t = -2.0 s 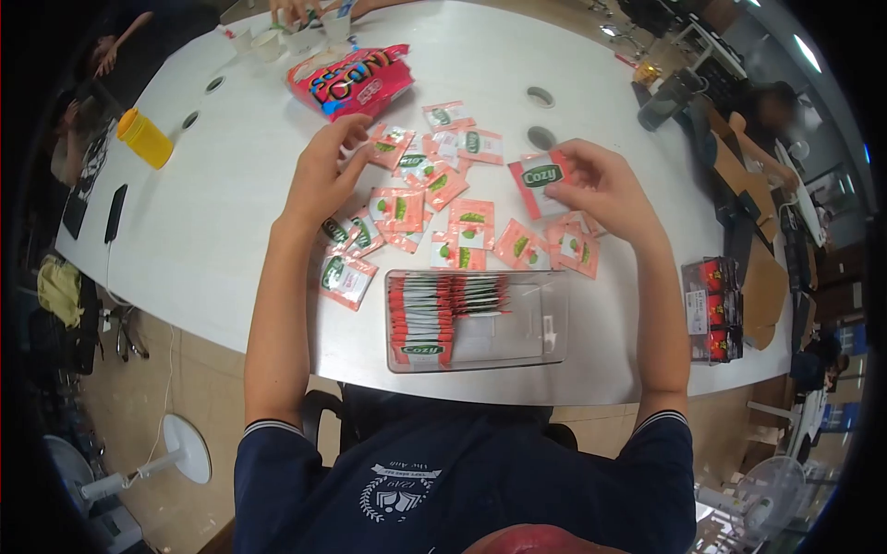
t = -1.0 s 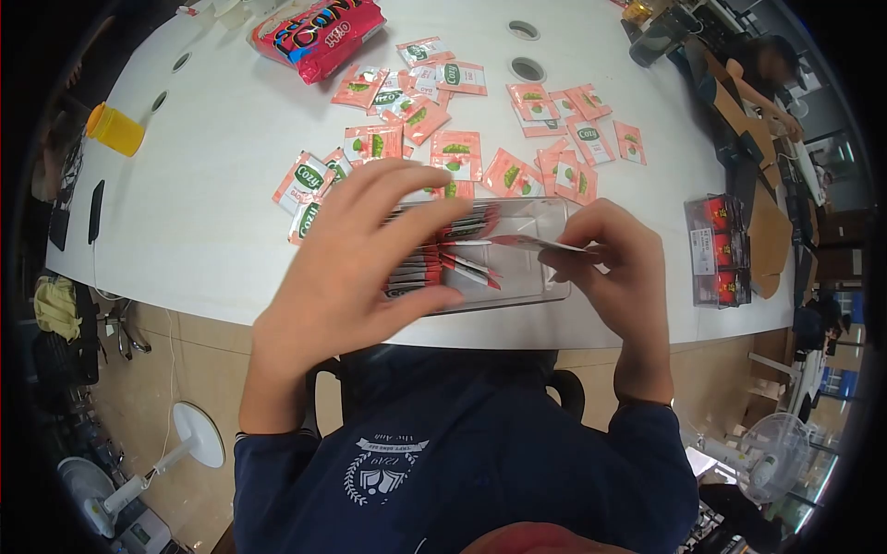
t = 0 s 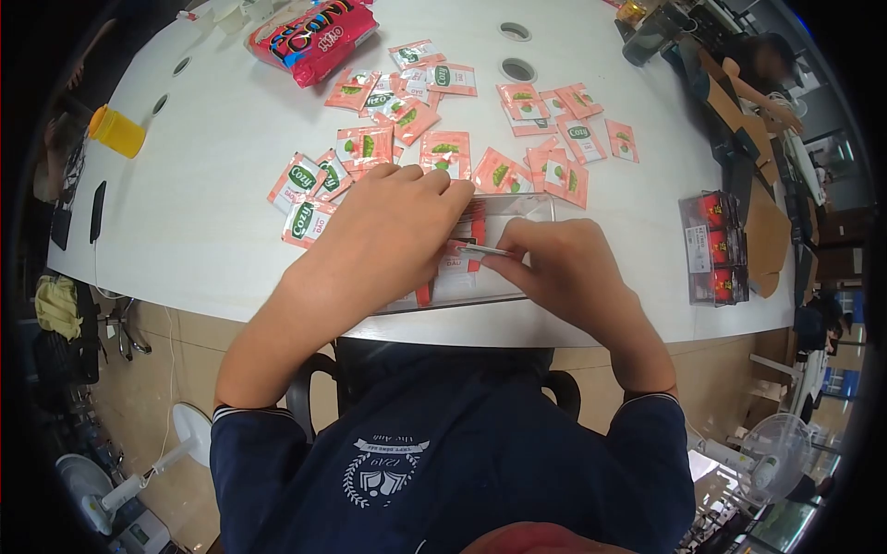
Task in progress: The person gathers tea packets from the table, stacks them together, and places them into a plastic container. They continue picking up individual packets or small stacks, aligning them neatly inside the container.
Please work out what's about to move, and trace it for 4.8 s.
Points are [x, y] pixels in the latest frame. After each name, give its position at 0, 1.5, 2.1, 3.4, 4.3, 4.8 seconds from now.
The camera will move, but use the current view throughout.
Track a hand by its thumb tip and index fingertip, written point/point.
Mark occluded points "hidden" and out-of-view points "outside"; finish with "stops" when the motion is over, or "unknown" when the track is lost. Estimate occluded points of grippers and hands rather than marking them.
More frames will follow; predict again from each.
stack of pink Cozy tea packets: [310, 198] [310, 198] [310, 198] [310, 198] [312, 200] [372, 88]
left hand: [427, 237]/[460, 196] [336, 219]/[331, 183] [325, 223]/[320, 185] [458, 313]/[452, 263] [299, 201]/[282, 180] [347, 77]/[329, 65]
right hand: [492, 266]/[517, 258] [465, 246]/[438, 187] [474, 257]/[455, 176] [470, 251]/[454, 187] [466, 115]/[463, 103] [441, 86]/[431, 54]

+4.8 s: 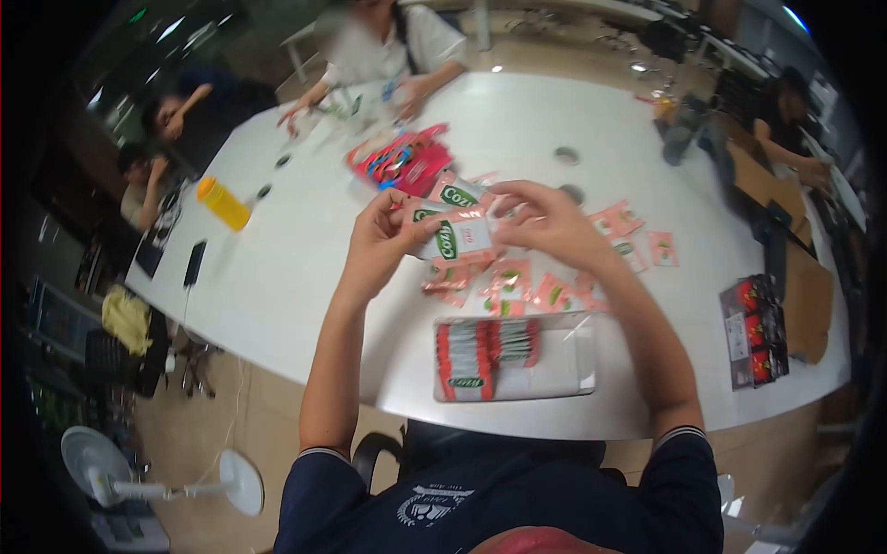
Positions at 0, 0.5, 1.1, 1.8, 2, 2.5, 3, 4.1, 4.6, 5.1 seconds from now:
stack of pink Cozy tea packets: [452, 229] [547, 167] [529, 144] [475, 144] [488, 146] [551, 179] [551, 179] [524, 133] [517, 143] [530, 161]
small bunch of pink tea packets: [592, 291] [592, 291] [592, 291] [606, 292] [623, 264] [618, 209] [609, 211] [572, 174] [545, 209] [576, 182]
left hand: [434, 222]/[420, 210] [543, 144]/[535, 133] [552, 136]/[541, 107] [474, 122]/[479, 100] [497, 124]/[506, 105] [576, 190]/[582, 159] [576, 164]/[569, 144] [533, 158]/[521, 94] [526, 155]/[525, 114] [549, 173]/[556, 127]
right hand: [500, 232]/[493, 204] [594, 169]/[590, 173] [544, 147]/[574, 131] [604, 295]/[602, 271] [630, 261]/[629, 247] [626, 185]/[619, 173] [608, 190]/[602, 175] [589, 164]/[577, 164] [560, 196]/[556, 208] [608, 157]/[605, 164]

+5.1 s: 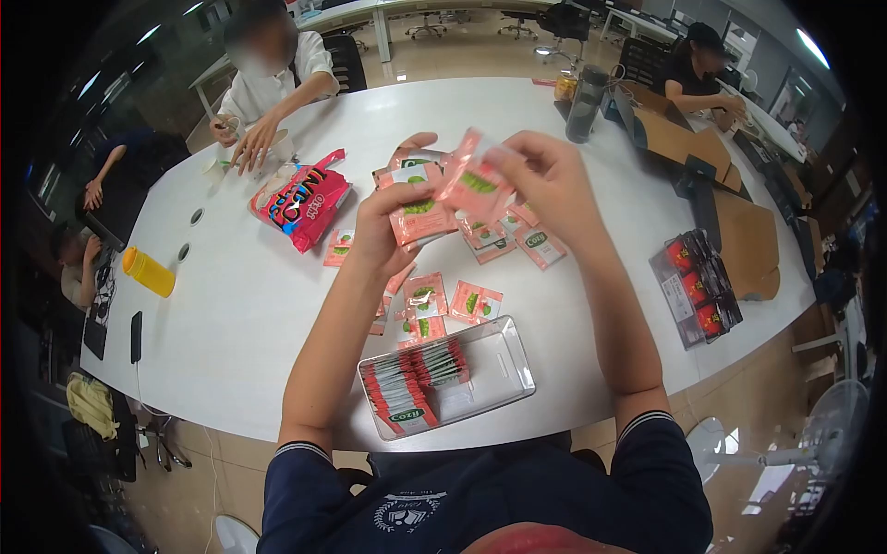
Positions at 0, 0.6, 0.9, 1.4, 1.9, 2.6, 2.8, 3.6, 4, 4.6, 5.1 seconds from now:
stack of pink Cozy tea packets: [410, 180] [407, 170] [398, 175] [407, 185] [437, 194] [405, 204] [421, 194] [443, 216] [441, 230] [443, 238] [430, 243]
small bunch of pink tea packets: [455, 194] [439, 198] [482, 140] [439, 195] [485, 196] hidden hidden hidden hidden hidden hidden
left hand: [427, 189]/[432, 138] [438, 168]/[418, 140] [420, 156]/[405, 139] [406, 182]/[409, 141] [457, 192]/[444, 145] [396, 153]/[416, 140] [423, 179]/[443, 135] [458, 216]/[443, 136] [446, 224]/[448, 131] [464, 234]/[458, 159] [456, 219]/[448, 171]
right hand: [488, 158]/[489, 165] [465, 191]/[471, 191] [485, 165]/[498, 169] [455, 210]/[449, 192] [483, 198]/[489, 179] [402, 251]/[405, 176] [421, 236]/[443, 167] [461, 286]/[475, 183] [475, 308]/[483, 194] [461, 302]/[477, 191] [455, 315]/[469, 192]

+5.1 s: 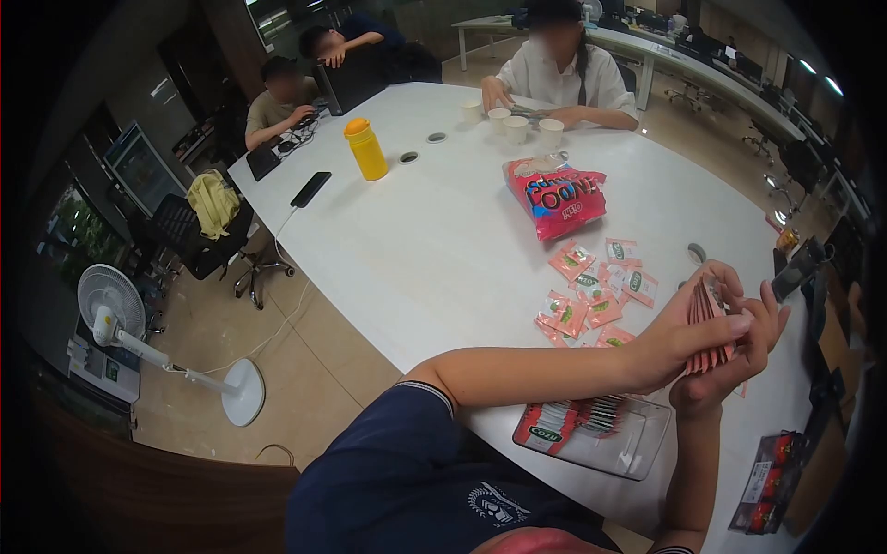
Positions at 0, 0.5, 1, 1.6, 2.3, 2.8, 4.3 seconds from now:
stack of pink Cozy tea packets: [707, 325] [721, 339] [706, 361] [623, 450] [593, 430] stops
left hand: [738, 325]/[739, 282] [691, 370]/[733, 263] [685, 406]/[746, 298] [546, 477]/[563, 467] [573, 497]/[596, 475] [573, 494]/[592, 473] [571, 488]/[593, 467]
right hand: [694, 388]/[749, 311] [721, 343]/[725, 308] [728, 358]/[728, 342] [638, 438]/[639, 429] [599, 441]/[600, 423] [606, 456]/[614, 448] [626, 447]/[629, 446]

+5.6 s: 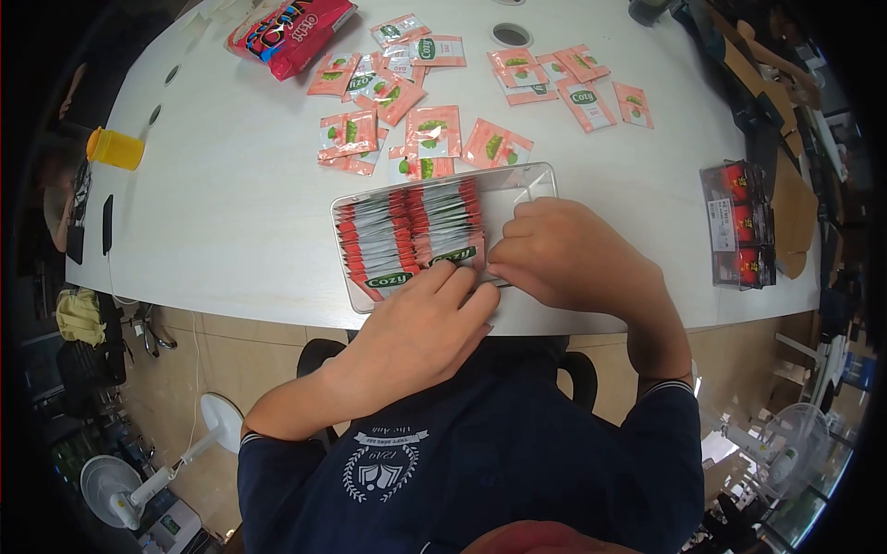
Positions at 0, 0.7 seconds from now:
left hand: [475, 329]/[478, 304] [340, 145]/[333, 110]
right hand: [506, 273]/[511, 264] [573, 135]/[571, 140]

